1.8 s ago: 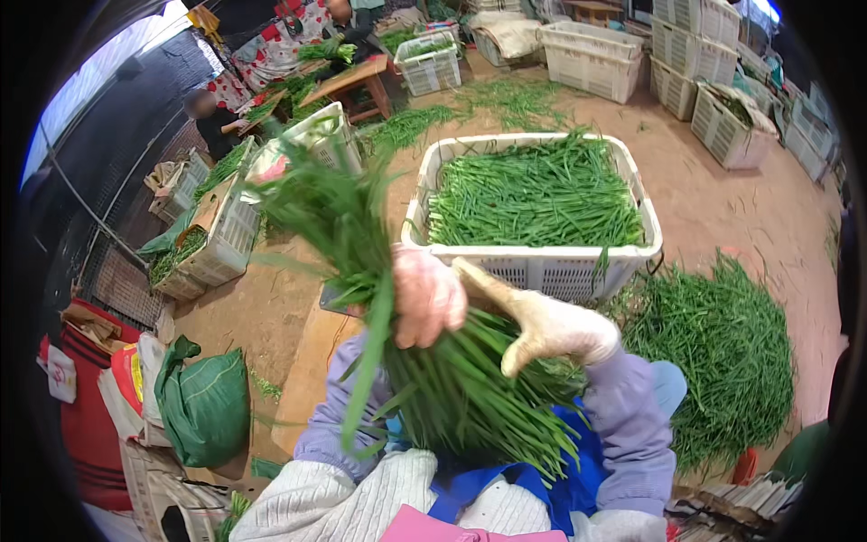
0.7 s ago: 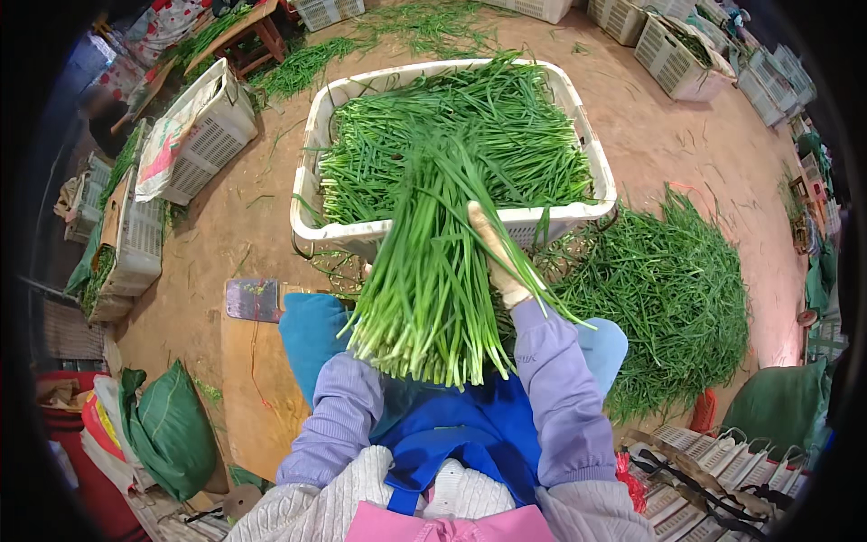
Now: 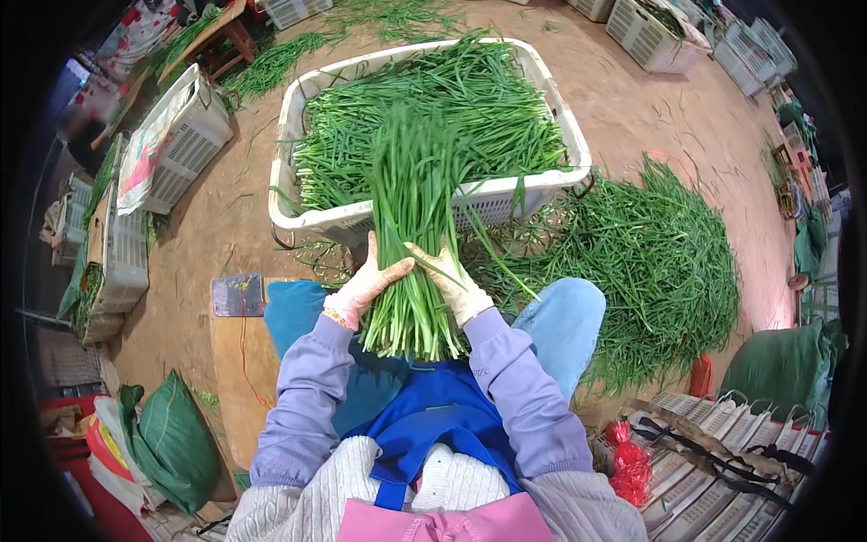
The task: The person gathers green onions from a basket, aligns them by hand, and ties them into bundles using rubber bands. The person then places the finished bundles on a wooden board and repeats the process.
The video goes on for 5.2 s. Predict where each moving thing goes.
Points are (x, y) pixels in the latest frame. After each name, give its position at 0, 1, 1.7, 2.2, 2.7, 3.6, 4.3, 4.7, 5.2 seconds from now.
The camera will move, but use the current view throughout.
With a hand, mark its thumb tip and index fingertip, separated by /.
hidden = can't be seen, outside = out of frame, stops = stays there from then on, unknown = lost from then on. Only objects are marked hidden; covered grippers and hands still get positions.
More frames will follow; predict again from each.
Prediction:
large bunch of green onions: (412, 237) (441, 233) (434, 238) (407, 239) (113, 309) (197, 462) (190, 357) (237, 378) (232, 373)
left hand: (411, 262)/(381, 231) (413, 261)/(432, 258) (409, 258)/(428, 253) (377, 237)/(409, 234) (201, 337)/(153, 279) (231, 466)/(226, 446) (186, 343)/(189, 332) (230, 373)/(235, 363) (216, 367)/(225, 361)
right hand: (413, 245)/(419, 233) (531, 206)/(521, 204) (514, 257)/(491, 245) (408, 224)/(410, 218) (168, 333)/(155, 255) (227, 468)/(202, 437) (172, 344)/(191, 334) (225, 369)/(244, 347) (217, 357)/(230, 330)

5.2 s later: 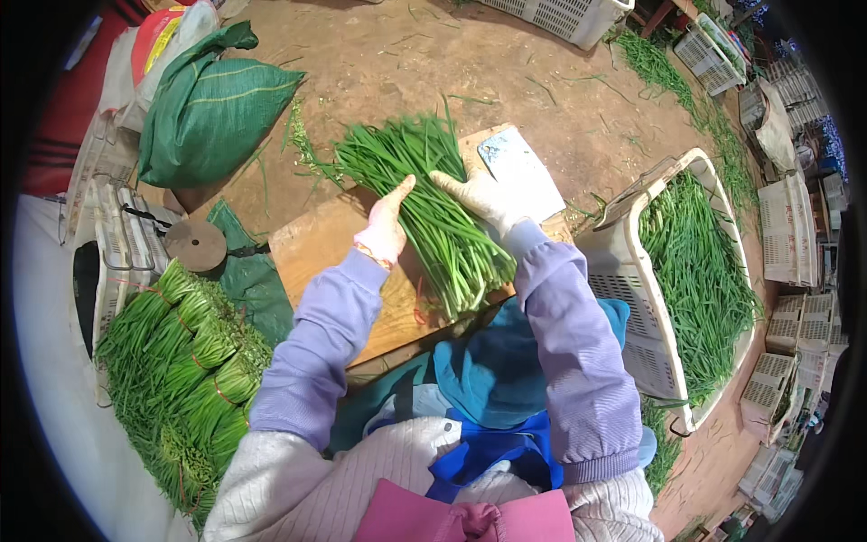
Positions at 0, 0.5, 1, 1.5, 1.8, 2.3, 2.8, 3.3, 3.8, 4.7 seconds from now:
large bunch of green onions: (427, 210) (409, 226) (406, 229) (402, 234) (409, 235) (418, 238) (416, 230) stops
left hand: (412, 176)/(417, 179) (409, 213)/(422, 207) (397, 240)/(407, 229) (373, 298)/(367, 299) (376, 280)/(369, 278) (402, 252)/(406, 228) (469, 253)/(480, 229) (474, 250)/(488, 225) (470, 249)/(473, 239) (468, 247)/(469, 240)
right hand: (435, 178)/(460, 170) (419, 256)/(459, 207) (413, 281)/(444, 207) (412, 274)/(450, 204) (441, 260)/(457, 249) (469, 298)/(475, 293) (467, 286)/(472, 267) (479, 240)/(480, 239) (653, 286)/(648, 275) (545, 297)/(547, 300)

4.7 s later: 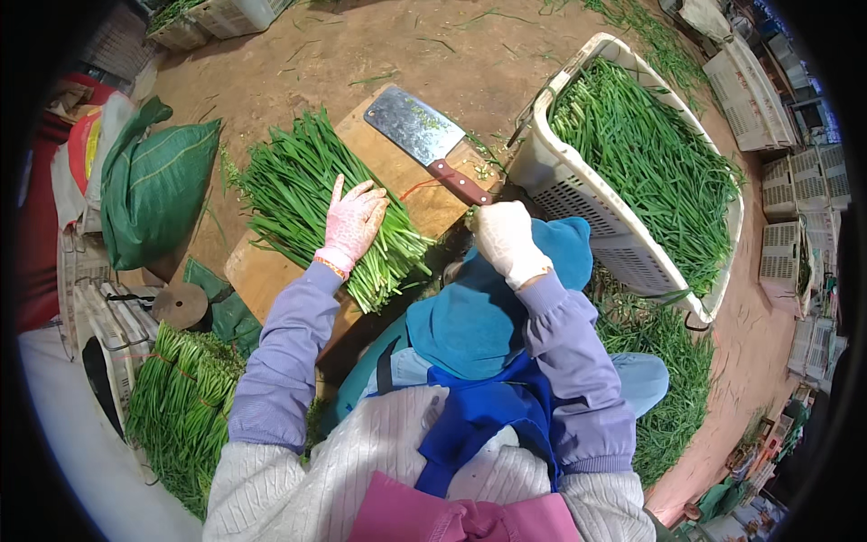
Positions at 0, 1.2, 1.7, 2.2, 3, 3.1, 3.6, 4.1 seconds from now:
smaller bunch of green onions: hidden (688, 217) (655, 219) (638, 221) (644, 334) (658, 330) (652, 323) (630, 301)
left hand: (384, 206)/(386, 200) (643, 233)/(646, 220) (644, 264)/(644, 265) (635, 255)/(635, 257) (564, 392)/(577, 372) (565, 385)/(591, 349) (603, 339)/(636, 255) (619, 305)/(638, 290)
right hand: (478, 227)/(482, 229) (702, 265)/(725, 235) (645, 292)/(662, 278) (643, 253)/(644, 249) (701, 317)/(690, 271) (718, 326)/(710, 291) (651, 310)/(664, 288) (668, 282)/(685, 249)

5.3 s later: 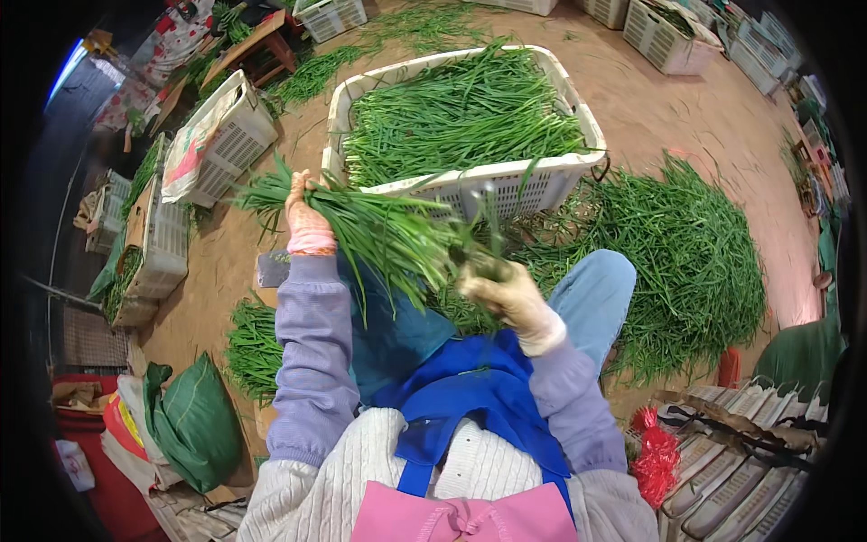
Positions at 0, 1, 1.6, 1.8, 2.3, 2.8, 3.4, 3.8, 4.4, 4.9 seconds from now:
smaller bunch of green onions: (363, 228) (372, 242) (371, 243) (367, 247) (366, 246) (369, 237) (364, 248) (356, 253) (347, 245) (342, 240)
left hand: (294, 171)/(308, 173) (296, 182)/(313, 178) (309, 193)/(327, 194) (309, 197)/(323, 199) (304, 201)/(319, 201) (317, 197)/(335, 198) (284, 205)/(301, 201) (284, 207)/(302, 206) (270, 197)/(287, 203) (331, 192)/(332, 172)
right hand: (470, 280)/(466, 273) (510, 308)/(495, 293) (439, 270)/(441, 257) (448, 264)/(448, 255) (451, 253)/(458, 235) (408, 248)/(424, 225) (460, 240)/(464, 219) (439, 265)/(437, 264) (517, 246)/(530, 228) (431, 281)/(411, 296)

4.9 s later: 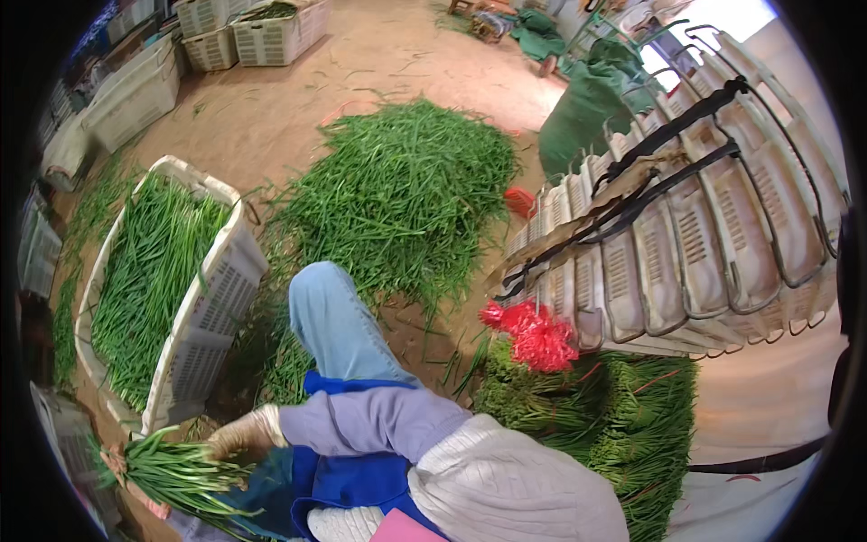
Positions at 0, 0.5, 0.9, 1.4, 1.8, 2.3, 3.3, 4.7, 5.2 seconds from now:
smaller bunch of green onions: (169, 472) (156, 472) (125, 430) (152, 459) (165, 467) (173, 463) (172, 477) (189, 474) (183, 472)
left hand: (130, 450)/(118, 435) (108, 477)/(112, 467) (139, 431)/(127, 398) (102, 444)/(105, 431) (113, 473)/(116, 455) (133, 478)/(129, 461) (135, 508)/(130, 491) (150, 512)/(146, 497) (139, 501)/(135, 483)
right hand: (198, 455)/(205, 475) (241, 328)/(235, 289) (176, 462)/(166, 439) (257, 472)/(262, 477) (218, 413)/(217, 401) (206, 437)/(204, 436) (219, 426)/(237, 437) (219, 363)/(224, 380) (224, 457)/(227, 454)

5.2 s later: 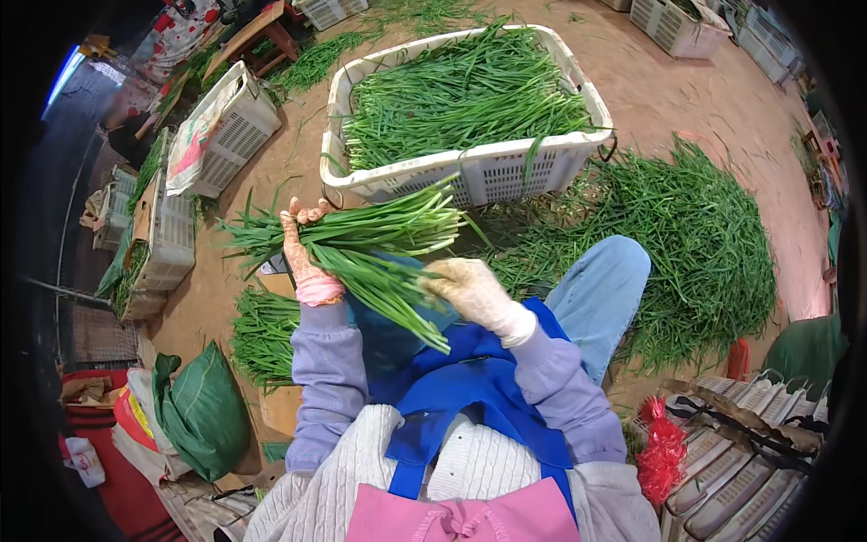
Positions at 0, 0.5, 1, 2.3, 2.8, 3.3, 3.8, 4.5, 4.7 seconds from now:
smaller bunch of green onions: (359, 244) (365, 248) (357, 261) (320, 247) (310, 250) (292, 236) (274, 226) (334, 229) (470, 249)
left hand: (281, 215)/(296, 201) (275, 214)/(289, 195) (269, 214)/(289, 196) (245, 210)/(262, 194) (234, 217)/(250, 205) (278, 191)/(293, 182) (244, 182)/(272, 173) (300, 188)/(324, 183) (367, 305)/(375, 286)
right hand: (427, 283)/(426, 281) (448, 276)/(441, 264) (447, 265)/(441, 258) (479, 234)/(474, 221) (495, 276)/(499, 263) (363, 336)/(384, 240) (356, 287)/(348, 247) (432, 307)/(422, 280) (539, 234)/(541, 227)

